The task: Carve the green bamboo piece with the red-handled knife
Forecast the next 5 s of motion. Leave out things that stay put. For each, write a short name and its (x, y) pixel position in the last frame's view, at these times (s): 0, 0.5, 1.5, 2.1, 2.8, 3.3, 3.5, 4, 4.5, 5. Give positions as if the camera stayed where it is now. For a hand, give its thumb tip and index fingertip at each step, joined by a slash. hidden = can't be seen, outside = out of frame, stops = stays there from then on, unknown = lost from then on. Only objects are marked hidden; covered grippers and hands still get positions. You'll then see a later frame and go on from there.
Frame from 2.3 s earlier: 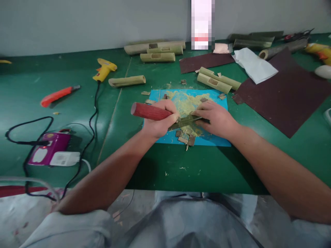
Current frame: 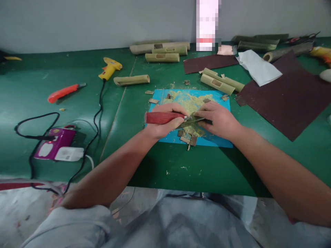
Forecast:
red-handled carving knife: (169, 118) (169, 119) (163, 120) (164, 118) (161, 115) (161, 117) (164, 118) (168, 117) (164, 116) (166, 118)
left hand: (184, 119)/(188, 117) (187, 119)/(188, 119) (183, 116)/(184, 119) (183, 116)/(182, 120) (179, 114)/(180, 121) (180, 116)/(184, 118) (185, 117)/(187, 118) (187, 119)/(189, 118) (184, 116)/(184, 120) (184, 117)/(188, 117)

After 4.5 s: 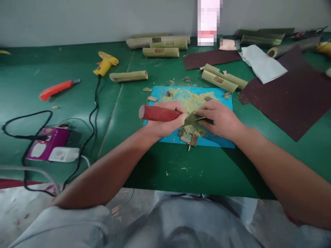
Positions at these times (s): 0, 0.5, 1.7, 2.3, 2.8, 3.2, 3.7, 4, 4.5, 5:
red-handled carving knife: (164, 115) (166, 117) (168, 116) (159, 114) (164, 118) (163, 122) (157, 118) (167, 122) (173, 126) (175, 125)
dark green bamboo piece: (191, 120) (191, 120) (192, 120) (190, 120) (190, 121) (191, 122) (187, 126) (190, 124) (195, 125) (197, 125)
left hand: (184, 115)/(184, 120) (185, 117)/(189, 116) (188, 116)/(188, 119) (179, 115)/(177, 122) (182, 115)/(186, 114) (185, 119)/(188, 118) (177, 112)/(182, 112) (186, 120)/(190, 119) (192, 128)/(195, 125) (194, 126)/(195, 124)
right hand: (198, 121)/(193, 117) (199, 121)/(194, 118) (198, 121)/(193, 117) (199, 121)/(194, 118) (199, 121)/(194, 118) (199, 124)/(195, 120) (200, 125)/(197, 121) (199, 126)/(194, 119) (197, 127)/(198, 123) (196, 126)/(199, 124)

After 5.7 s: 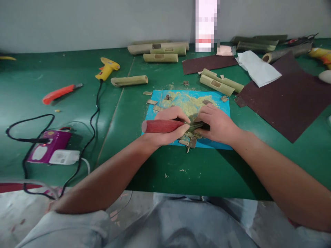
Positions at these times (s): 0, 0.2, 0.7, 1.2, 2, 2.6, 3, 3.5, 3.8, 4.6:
left hand: (188, 125)/(189, 127) (187, 124)/(187, 123) (182, 128)/(179, 124) (185, 125)/(183, 123) (186, 120)/(184, 126) (186, 122)/(184, 128) (185, 122)/(183, 129) (181, 121)/(180, 129) (187, 123)/(186, 127) (183, 122)/(182, 129)

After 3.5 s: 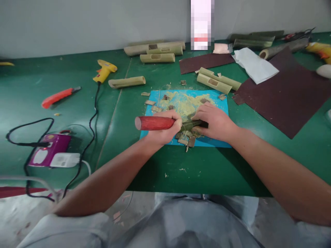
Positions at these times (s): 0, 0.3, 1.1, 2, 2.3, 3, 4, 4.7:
red-handled carving knife: (159, 123) (164, 124) (159, 124) (169, 126) (169, 125) (157, 112) (166, 118) (163, 119)
left hand: (179, 121)/(178, 128) (185, 122)/(185, 126) (181, 122)/(180, 128) (190, 126)/(189, 124) (187, 127)/(186, 122) (157, 107)/(172, 108) (174, 121)/(171, 114) (172, 124)/(172, 117)

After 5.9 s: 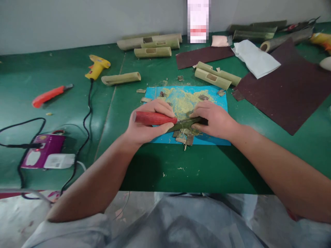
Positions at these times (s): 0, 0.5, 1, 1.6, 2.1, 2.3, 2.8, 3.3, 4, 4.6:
red-handled carving knife: (158, 119) (158, 114) (158, 112) (158, 121) (155, 122) (156, 118) (162, 122) (157, 123) (158, 118) (158, 118)
left hand: (175, 125)/(175, 118) (174, 118)/(175, 115) (174, 119)/(175, 116) (175, 122)/(177, 120) (170, 119)/(174, 121) (171, 116)/(175, 120) (178, 120)/(184, 123) (173, 119)/(177, 124) (179, 118)/(183, 122) (173, 116)/(177, 118)

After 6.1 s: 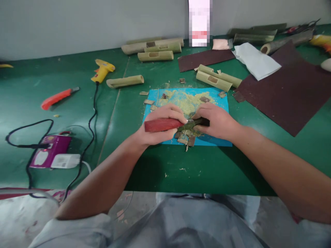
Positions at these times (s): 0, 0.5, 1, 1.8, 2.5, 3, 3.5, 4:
red-handled carving knife: (168, 125) (168, 123) (161, 124) (155, 121) (153, 121) (161, 122) (165, 122) (165, 121)
left hand: (180, 130)/(184, 124) (185, 125)/(187, 122) (183, 125)/(182, 125) (176, 123)/(177, 125) (175, 120)/(175, 123) (180, 122)/(182, 121) (184, 122)/(186, 121) (185, 121)/(187, 120)

